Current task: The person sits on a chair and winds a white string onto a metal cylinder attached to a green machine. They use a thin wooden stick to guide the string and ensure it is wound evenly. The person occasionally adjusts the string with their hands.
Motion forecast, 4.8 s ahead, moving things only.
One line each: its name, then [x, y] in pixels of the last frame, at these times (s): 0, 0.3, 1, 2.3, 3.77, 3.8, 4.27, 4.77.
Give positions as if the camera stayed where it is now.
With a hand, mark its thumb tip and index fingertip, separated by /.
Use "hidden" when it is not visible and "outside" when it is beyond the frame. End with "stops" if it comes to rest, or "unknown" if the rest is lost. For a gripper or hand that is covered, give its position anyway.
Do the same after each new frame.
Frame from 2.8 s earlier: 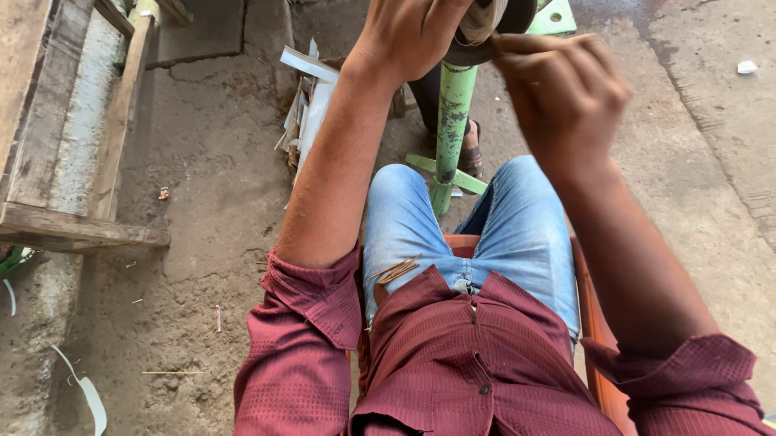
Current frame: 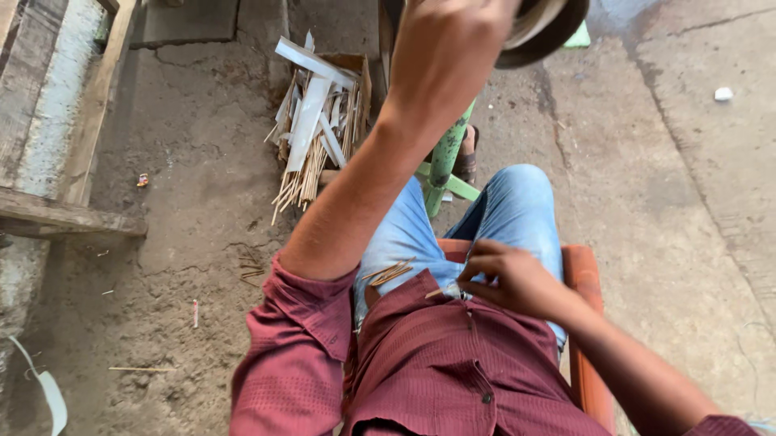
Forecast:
metal cylinder: hidden [564, 30] [528, 16] outside [466, 2] [467, 0] [483, 0] [483, 3]
green swivel cradle: [577, 36] hidden hidden [415, 29] [400, 17] stops
white string: hidden hidden hidden hidden [389, 105] [387, 92] [372, 21] [531, 100]
right hand: [464, 289]/[462, 281] [477, 292]/[464, 280] [528, 52]/[524, 40] [523, 243]/[543, 197] [477, 65]/[489, 29] [478, 56]/[491, 26] [499, 33]/[514, 34] [487, 67]/[494, 36]

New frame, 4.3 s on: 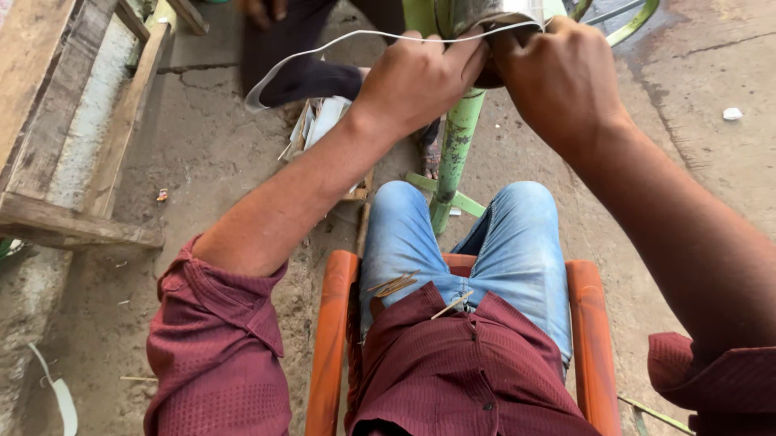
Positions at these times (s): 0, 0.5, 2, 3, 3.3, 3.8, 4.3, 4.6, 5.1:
metal cylinder: [495, 18] [494, 21] [529, 18] [511, 8] [511, 16] outside [502, 18] stops
white string: [388, 35] [538, 113] hidden [354, 24] [407, 76] [566, 67] [596, 72] [745, 212] [734, 182]
left hand: [459, 59]/[463, 46] [456, 76]/[465, 59] unknown
right hand: [510, 50]/[524, 51] [498, 81]/[505, 52] [480, 90]/[489, 55] [482, 291]/[474, 252] [489, 325]/[482, 291] [508, 384]/[496, 359] [586, 226]/[541, 187] outside outside/[762, 196]

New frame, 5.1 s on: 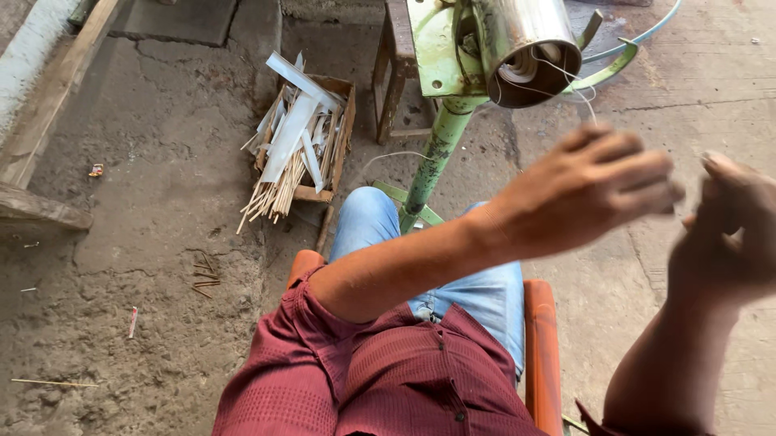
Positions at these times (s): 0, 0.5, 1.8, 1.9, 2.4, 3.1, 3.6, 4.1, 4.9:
green swivel cradle: [451, 55] [451, 55] [451, 55] [451, 55] [451, 55] [451, 55] [451, 55] [451, 55] [433, 66]
white string: [677, 216] [615, 115] [641, 33] stops
white string: [400, 155] hidden [484, 125] [483, 150] [476, 168] [496, 148] [496, 129] [492, 121] [436, 154]
left hand: [657, 198]/[675, 191] [594, 88]/[610, 75] [473, 200]/[461, 181] [476, 238]/[471, 225] [465, 170]/[457, 164] [487, 127]/[476, 124] [490, 142]/[482, 114] [480, 123]/[466, 126] outside
right hand: [705, 212]/[693, 233] [628, 122]/[628, 136] [548, 198]/[547, 188] [493, 218]/[493, 198] [493, 170]/[480, 162] [505, 155]/[490, 144] [511, 147]/[497, 124] [539, 151]/[560, 152] [466, 271]/[470, 255]

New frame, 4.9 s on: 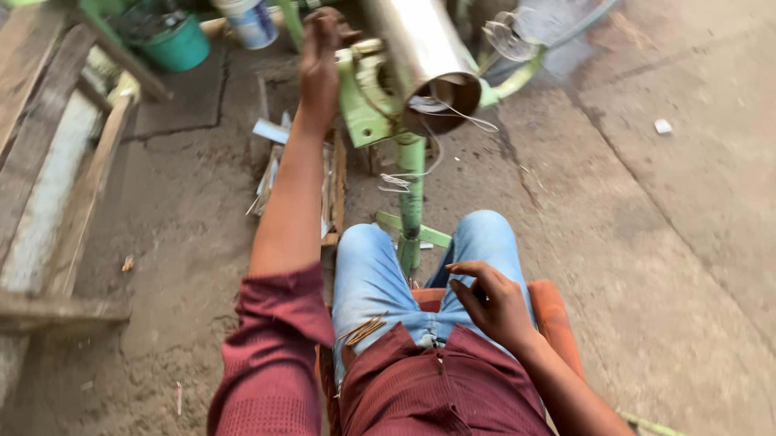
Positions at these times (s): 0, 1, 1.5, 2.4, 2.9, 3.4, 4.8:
metal cylinder: [424, 55] [411, 75] [442, 72] [453, 78] [438, 78] [450, 73] [433, 62]
green swivel cradle: [373, 103] [460, 94] [359, 95] stops
left hand: [323, 27]/[332, 10] [384, 96]/[363, 48] [409, 81]/[414, 44] [408, 92]/[405, 88] [399, 106]/[397, 109] [428, 69]/[436, 41] [456, 45]/[437, 34]
right hand: [455, 283]/[455, 267] [473, 181]/[490, 153] [421, 138]/[424, 106] [433, 139]/[437, 113] [442, 135]/[432, 105] [429, 133]/[425, 114] [436, 144]/[439, 137]

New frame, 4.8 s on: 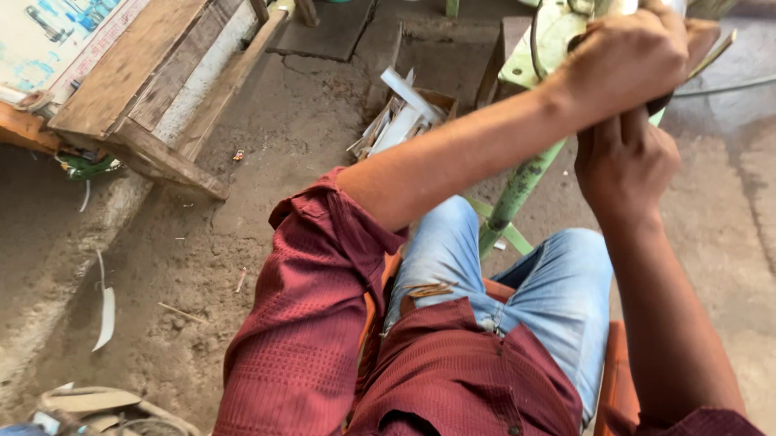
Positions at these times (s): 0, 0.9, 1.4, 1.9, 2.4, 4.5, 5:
metal cylinder: [637, 30] [630, 6] [624, 20] [622, 15] [639, 46] [649, 73] [625, 49]
green swivel cradle: [540, 51] [540, 51] [540, 51] [540, 51] [540, 51] [540, 51] [571, 68]
left hand: [669, 20]/[654, 1] [625, 23]/outside [625, 39]/[661, 1] [634, 34]/outside [621, 26]/[623, 27] unknown
right hand: [594, 124]/[601, 117] [591, 126]/[596, 121] [592, 128]/[598, 117] [592, 122]/[597, 105] [588, 98]/[599, 94] [595, 123]/[617, 91] [559, 224]/[580, 194]

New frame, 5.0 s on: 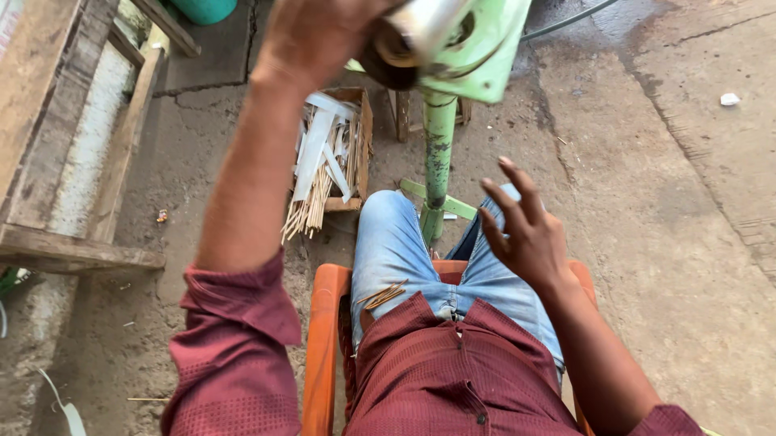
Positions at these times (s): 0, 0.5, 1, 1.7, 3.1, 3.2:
metal cylinder: [483, 24] [458, 6] [512, 10] [490, 38] [532, 20] [533, 30]
green swivel cradle: [434, 55] [469, 63] [450, 49] [362, 34] [441, 58] [444, 66]
white string: hidden [595, 44] [566, 57] [512, 79] [520, 52] [520, 52]
right hand: [480, 210]/[487, 178] [568, 60]/[610, 5] [499, 120]/[568, 53] [485, 102]/[480, 65] [548, 85]/[542, 57] [573, 114]/[578, 93]

